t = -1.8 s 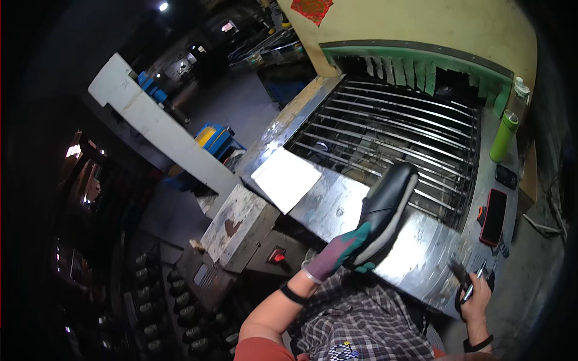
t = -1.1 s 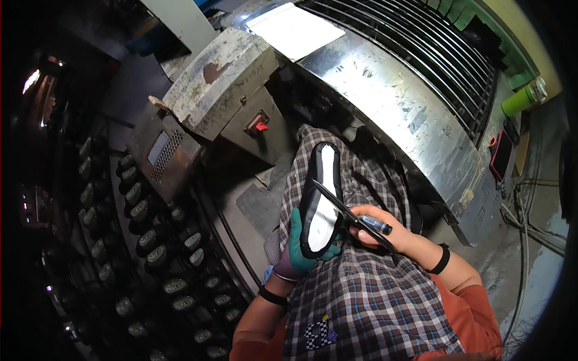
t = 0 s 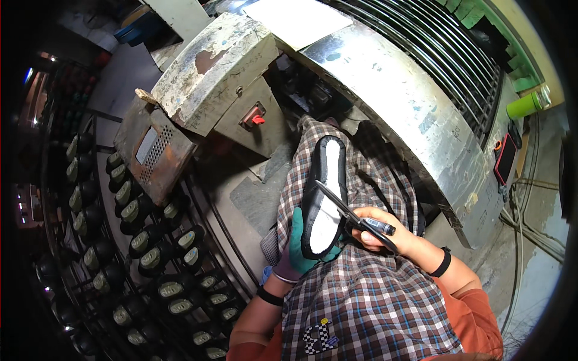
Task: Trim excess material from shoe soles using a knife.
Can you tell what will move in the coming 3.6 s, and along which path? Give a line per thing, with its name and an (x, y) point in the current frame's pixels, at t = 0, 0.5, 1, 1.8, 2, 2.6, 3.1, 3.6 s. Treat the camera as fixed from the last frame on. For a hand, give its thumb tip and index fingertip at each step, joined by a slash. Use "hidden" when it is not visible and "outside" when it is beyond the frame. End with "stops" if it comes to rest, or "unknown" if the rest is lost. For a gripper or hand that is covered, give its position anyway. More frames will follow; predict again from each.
scissors held with a marker pen: (354, 218) (369, 216) (367, 214) (362, 227) (361, 227) (367, 226) (358, 227) (396, 189)
left hand: (294, 211)/(333, 213) (290, 210)/(334, 212) (290, 209)/(334, 213) (293, 207)/(330, 202) (293, 207)/(327, 202) (305, 208)/(333, 201) (296, 208)/(330, 203) (305, 221)/(328, 219)
right hand: (363, 238)/(351, 218) (394, 228)/(373, 210) (395, 225)/(370, 208) (393, 235)/(365, 221) (393, 235)/(364, 223) (399, 238)/(372, 224) (383, 237)/(360, 222) (390, 199)/(390, 175)

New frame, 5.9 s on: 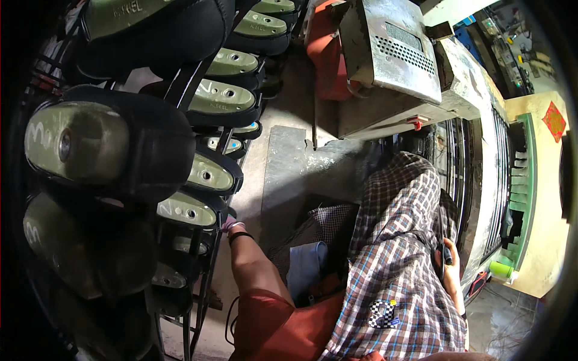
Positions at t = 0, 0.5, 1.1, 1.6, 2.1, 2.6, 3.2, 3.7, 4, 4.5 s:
scissors held with a marker pen: (443, 245) (444, 249) (462, 269) (451, 281) (418, 304) (446, 286) (456, 277) (450, 249) (443, 247) (444, 245)
black shoe with white bottom: (221, 215) (205, 211) hidden hidden hidden hidden hidden hidden hidden hidden
black shoe with white bottom: hidden hidden (503, 217) (503, 217) (503, 217) (501, 219) (489, 202) (429, 210) stops
left hand: (207, 216)/(202, 216) (231, 211)/(229, 201) (403, 154)/(406, 136) (488, 202)/(491, 191) (493, 207)/(505, 200) (491, 219)/(486, 211) (469, 229)/(459, 220) (407, 246)/(403, 237) stops
right hand: (434, 253)/(441, 238) (435, 255)/(443, 239) (455, 276)/(467, 269) (445, 285)/(454, 281) (418, 295)/(416, 294) (440, 287)/(451, 283) (451, 283)/(462, 277) (449, 264)/(447, 245) (443, 262)/(439, 243) (444, 258)/(440, 241)

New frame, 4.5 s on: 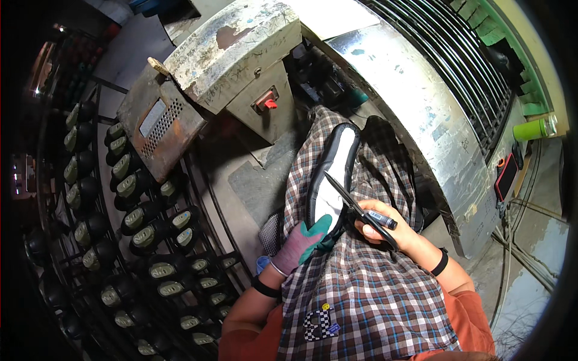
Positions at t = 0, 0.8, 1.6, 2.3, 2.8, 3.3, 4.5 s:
scissors held with a marker pen: (361, 212) (366, 207) (358, 203) (374, 190) (332, 197) (361, 170) (412, 185)
black shoe with white bottom: (333, 178) (332, 177) (337, 181) (339, 209) (275, 225) (261, 265) (235, 253)
left hand: (324, 232)/(324, 220) (325, 234)/(324, 219) (331, 238)/(332, 219) (303, 226)/(299, 207) (262, 226)/(273, 213) (257, 256)/(267, 257) (271, 232)/(276, 233)
right hand: (364, 230)/(356, 208) (382, 222)/(370, 201) (368, 217)/(362, 195) (371, 202)/(369, 185) (329, 214)/(324, 187) (355, 179)/(354, 161) (395, 189)/(404, 163)

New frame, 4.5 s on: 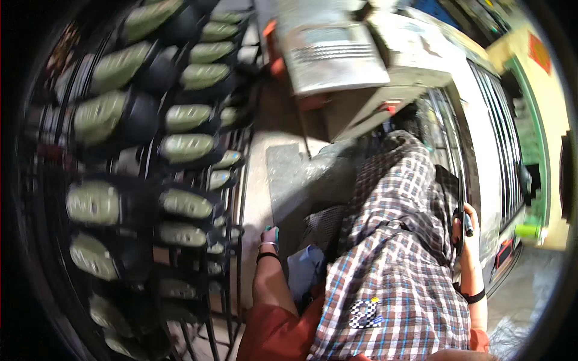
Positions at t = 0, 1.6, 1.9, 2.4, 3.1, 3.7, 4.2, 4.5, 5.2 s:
scissors held with a marker pen: (463, 221) hidden (432, 289) (464, 262) (448, 232) (441, 229) (440, 231) (433, 232) (431, 238)
black shoe with white bottom: hidden (532, 174) (534, 174) (543, 187) (448, 206) (440, 200) stops
left hand: (274, 227)/(278, 230) (501, 159)/(505, 151) (500, 176)/(495, 166) (495, 197)/(478, 194) (411, 240)/(406, 236) (404, 241)/(400, 232) (397, 240)/(393, 233) (399, 243)/(396, 235) (401, 244)/(398, 235)
right hand: (453, 220)/(461, 205) (426, 291)/(413, 297) (431, 284)/(433, 283) (463, 264)/(471, 258) (450, 247)/(442, 229) (443, 243)/(434, 226) (439, 246)/(443, 226) (442, 249)/(441, 228) (439, 254)/(437, 233)

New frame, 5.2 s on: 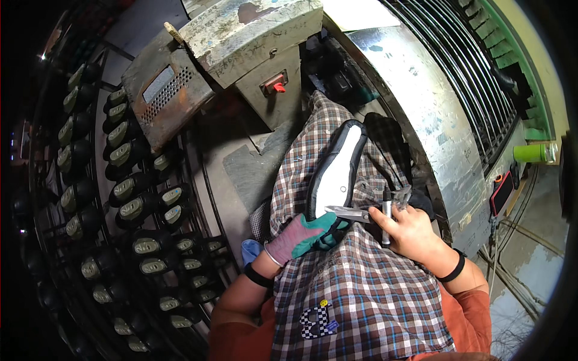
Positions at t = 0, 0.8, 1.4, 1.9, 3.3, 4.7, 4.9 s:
scissors held with a marker pen: (368, 215) (361, 205) (379, 196) (342, 194) (395, 187) (460, 217) (447, 221)
black shoe with white bottom: (338, 173) (339, 177) (337, 197) (283, 202) (232, 230) hidden hidden
left hand: (324, 229)/(332, 215) (322, 225)/(332, 213) (301, 201)/(286, 175) (265, 199)/(281, 186) (223, 238)/(220, 242) (441, 98)/(446, 77) (468, 96)/(470, 76)
right hand: (391, 230)/(371, 208) (370, 219)/(362, 195) (377, 202)/(378, 185) (337, 211)/(336, 186) (384, 199)/(387, 177) (452, 228)/(468, 216) (438, 232)/(453, 220)

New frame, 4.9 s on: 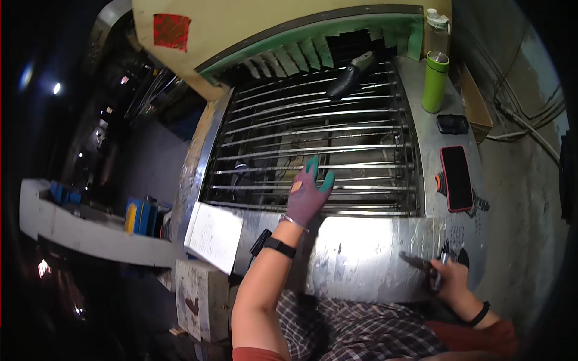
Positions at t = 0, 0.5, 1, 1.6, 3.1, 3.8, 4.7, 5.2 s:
scissors held with a marker pen: (430, 267) (453, 293) (453, 281) (428, 264) (333, 346) (343, 334) (334, 339) (339, 344)
black shoe with white bottom: (351, 76) (350, 73) (358, 105) (298, 309) (306, 341) (308, 340) (308, 340) (305, 346)
left hand: (330, 178)/(314, 158) (350, 97)/(326, 80) (367, 133)/(338, 121) (282, 327)/(316, 313) (303, 354)/(321, 338) (305, 353)/(323, 336) (300, 347)/(320, 335) (309, 360)/(320, 339)
right hand: (431, 282)/(432, 263) (432, 313)/(432, 297) (441, 294)/(442, 279) (431, 271)/(428, 256) (339, 356)/(331, 343) (366, 329)/(339, 332) (353, 340)/(331, 338) (361, 339)/(337, 343)

